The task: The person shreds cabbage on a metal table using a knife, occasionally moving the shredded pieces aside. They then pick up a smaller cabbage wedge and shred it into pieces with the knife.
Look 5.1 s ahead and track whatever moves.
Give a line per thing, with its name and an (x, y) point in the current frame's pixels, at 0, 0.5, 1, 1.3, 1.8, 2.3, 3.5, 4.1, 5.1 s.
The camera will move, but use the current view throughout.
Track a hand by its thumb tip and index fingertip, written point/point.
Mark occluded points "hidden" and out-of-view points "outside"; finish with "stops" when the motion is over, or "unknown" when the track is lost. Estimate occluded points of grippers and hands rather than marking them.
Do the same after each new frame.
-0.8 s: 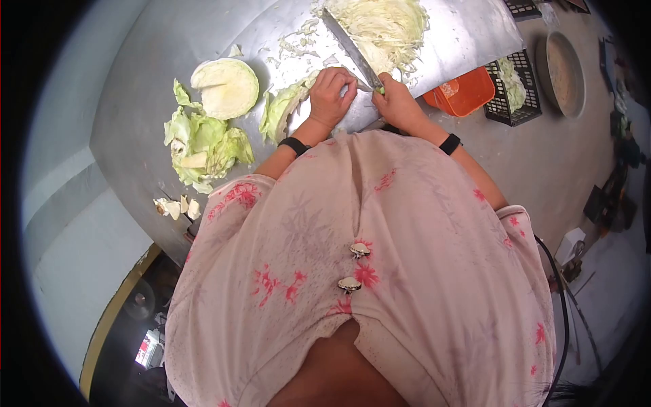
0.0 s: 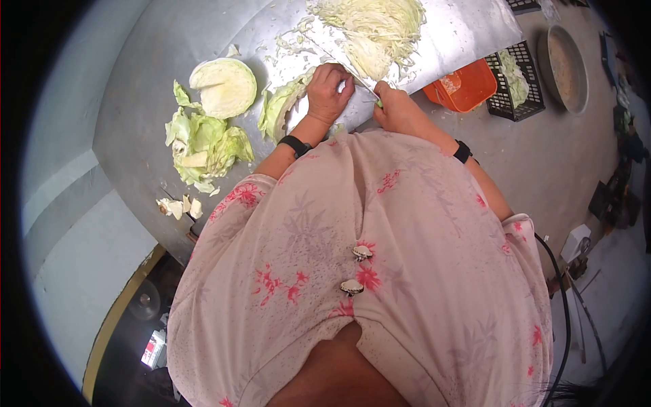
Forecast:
green-handled kitchen knife: (348, 69) (342, 65) (339, 68) (337, 65) (354, 51) (367, 54) (366, 60) (361, 53) (355, 57)
small cabbage piece: hidden hidden hidden hidden hidden (362, 80) (361, 72) (363, 75) (355, 66)
left hand: (349, 78)/(347, 78) (350, 78)/(346, 78) (347, 78)/(343, 78) (348, 79)/(343, 78) (349, 79)/(347, 75) (356, 80)/(360, 71) (361, 77)/(362, 73) (359, 77)/(360, 71) (359, 78)/(356, 74)
right hand: (376, 106)/(378, 96) (377, 105)/(381, 97) (373, 108)/(378, 97) (368, 100)/(372, 90) (373, 88)/(376, 79) (391, 93)/(394, 81) (389, 98)/(394, 89) (382, 95)/(388, 86) (381, 100)/(387, 94)

